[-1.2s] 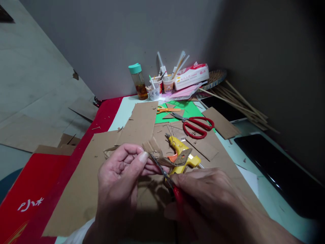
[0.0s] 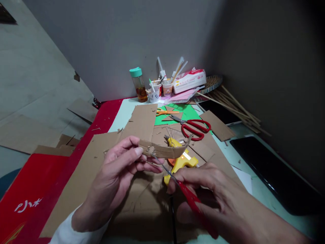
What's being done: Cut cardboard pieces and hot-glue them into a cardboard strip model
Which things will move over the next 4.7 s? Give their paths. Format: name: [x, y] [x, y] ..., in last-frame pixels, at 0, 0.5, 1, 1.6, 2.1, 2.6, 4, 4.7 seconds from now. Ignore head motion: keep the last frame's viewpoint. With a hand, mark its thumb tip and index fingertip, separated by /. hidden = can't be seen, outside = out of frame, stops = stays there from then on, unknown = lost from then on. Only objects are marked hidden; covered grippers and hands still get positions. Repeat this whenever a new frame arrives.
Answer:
small red-handled scissors: [180, 184] [175, 177] [179, 182] [182, 180] [183, 182] [181, 183] [179, 186] [179, 181]
cardboard strip with cut-out holes: [164, 152] [165, 146] [163, 146] [163, 144] [165, 145] [163, 147] [165, 153] [166, 151]
left hand: [147, 149]/[142, 146] [152, 150]/[146, 146] [160, 162]/[155, 164] [166, 161]/[155, 155] [169, 165]/[157, 157] [166, 172]/[159, 175] [170, 176]/[167, 183] [172, 175]/[166, 178]
right hand: [181, 202]/[201, 215] [174, 190]/[183, 195] [189, 189]/[192, 195] [191, 188]/[195, 193] [192, 186]/[189, 186] [189, 189]/[176, 174] [184, 191]/[188, 196] [189, 179]/[188, 189]

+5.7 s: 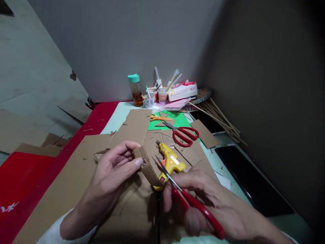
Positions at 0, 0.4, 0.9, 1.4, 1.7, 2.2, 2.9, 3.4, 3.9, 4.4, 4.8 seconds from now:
small red-handled scissors: [180, 191] [176, 194] [168, 189] [164, 188] [163, 186] [164, 184] [164, 182] [161, 184] [182, 155] stops
cardboard strip with cut-out holes: [148, 169] [144, 165] [144, 162] [143, 168] [144, 168] [145, 168] [146, 169] [143, 166] [148, 168] [166, 169] [163, 169]
left hand: [145, 156]/[141, 152] [142, 155]/[136, 152] [144, 157]/[136, 155] [146, 158]/[143, 165] [147, 158]/[141, 167] [147, 159]/[140, 169] [152, 160]/[145, 167] [145, 151]/[139, 157] [152, 160]/[149, 160] [168, 174]/[169, 180] [162, 172]/[164, 184]
right hand: [179, 233]/[174, 218] [174, 225]/[174, 225] [158, 215]/[161, 219] [156, 209]/[161, 213] [152, 200]/[164, 211] [157, 202]/[170, 211] [152, 201]/[159, 205] [151, 208]/[162, 210] [157, 176]/[165, 159] [161, 174]/[173, 150] [164, 176]/[175, 153]

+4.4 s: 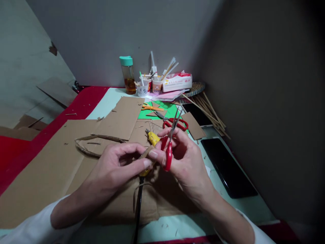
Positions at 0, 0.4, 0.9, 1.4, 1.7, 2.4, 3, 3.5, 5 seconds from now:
small red-handled scissors: [170, 140] [168, 142] [184, 136] [180, 137] [185, 137] [169, 147] [172, 143] [185, 138] [161, 168]
cardboard strip with cut-out holes: [150, 154] [148, 154] [155, 149] [154, 148] [152, 140] [147, 137] [158, 142] [166, 140] [147, 139]
left hand: [153, 159]/[153, 165] [147, 157]/[148, 168] [144, 145]/[148, 139] [140, 141]/[148, 139] [128, 135]/[129, 142] [148, 148]/[146, 152] [152, 162]/[149, 166] [155, 155]/[151, 154] [133, 145]/[139, 142]
right hand: [143, 157]/[159, 136] [147, 160]/[161, 139] [165, 143]/[170, 134] [161, 147]/[168, 138] [165, 141]/[175, 136] [142, 163]/[160, 146] [149, 158]/[167, 137] [164, 141]/[176, 132] [146, 192]/[166, 189]

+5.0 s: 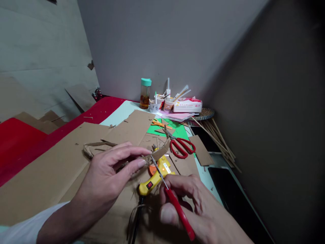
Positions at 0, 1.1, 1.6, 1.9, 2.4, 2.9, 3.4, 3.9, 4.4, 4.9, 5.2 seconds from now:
small red-handled scissors: [168, 189] [166, 190] [165, 189] [164, 189] [165, 192] [165, 189] [163, 188] [166, 193] [191, 166] [191, 170] [189, 170]
cardboard strip with cut-out holes: [157, 155] [153, 153] [155, 152] [160, 160] [161, 164] [161, 163] [159, 163] [154, 153] [157, 164] [166, 167] [166, 167]
left hand: [144, 158]/[150, 156] [146, 155]/[142, 154] [144, 154]/[150, 147] [147, 161]/[150, 148] [150, 163]/[149, 148] [148, 163]/[147, 147] [146, 164]/[146, 147] [143, 155]/[142, 145] [153, 170]/[153, 160] [145, 176]/[158, 177] [146, 175]/[157, 175]
right hand: [151, 212]/[170, 216] [148, 211]/[181, 218] [145, 206]/[175, 216] [141, 212]/[164, 215] [139, 215]/[162, 216] [141, 214]/[167, 217] [141, 208]/[168, 216] [148, 224]/[160, 220] [166, 172]/[175, 161] [163, 169]/[181, 163] [163, 169]/[180, 165]

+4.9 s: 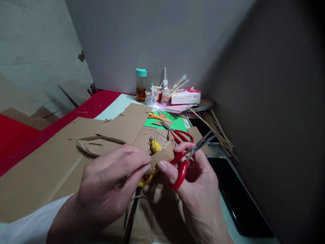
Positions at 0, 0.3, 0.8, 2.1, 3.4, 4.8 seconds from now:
small red-handled scissors: [186, 159] [185, 159] [186, 156] [182, 157] [171, 155] [158, 168]
cardboard strip with cut-out holes: [160, 157] [160, 158] [158, 159] [154, 156] [127, 139] [141, 131]
left hand: [139, 168]/[152, 167] [140, 166]/[150, 166] [146, 160]/[143, 163] [155, 177]/[149, 183] [144, 142]/[137, 148] [146, 149]/[142, 158]
right hand: [156, 159]/[176, 153] [156, 159]/[175, 155] [158, 158]/[176, 153] [151, 168]/[170, 150] [150, 161]/[154, 157] [149, 176]/[152, 173]

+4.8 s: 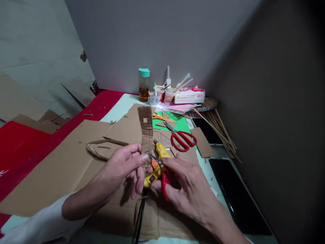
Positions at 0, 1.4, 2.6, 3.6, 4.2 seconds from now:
small red-handled scissors: [163, 172] [157, 174] [159, 176] [200, 149] [180, 156]
cardboard strip with cut-out holes: [147, 138] [152, 141] [157, 143] [175, 151] [164, 174]
left hand: [152, 155]/[149, 163] [152, 178]/[150, 182] [154, 176]/[140, 187] [149, 176]/[139, 193] [164, 184]/[158, 186]
right hand: [155, 180]/[158, 176] [159, 174]/[157, 164] [161, 170]/[159, 163] [180, 151]/[183, 151] [166, 157]/[171, 174]

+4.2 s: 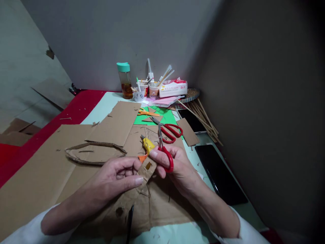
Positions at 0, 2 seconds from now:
small red-handled scissors: [162, 148] [129, 163]
right hand: [148, 151]/[155, 167] [135, 176]/[135, 161]

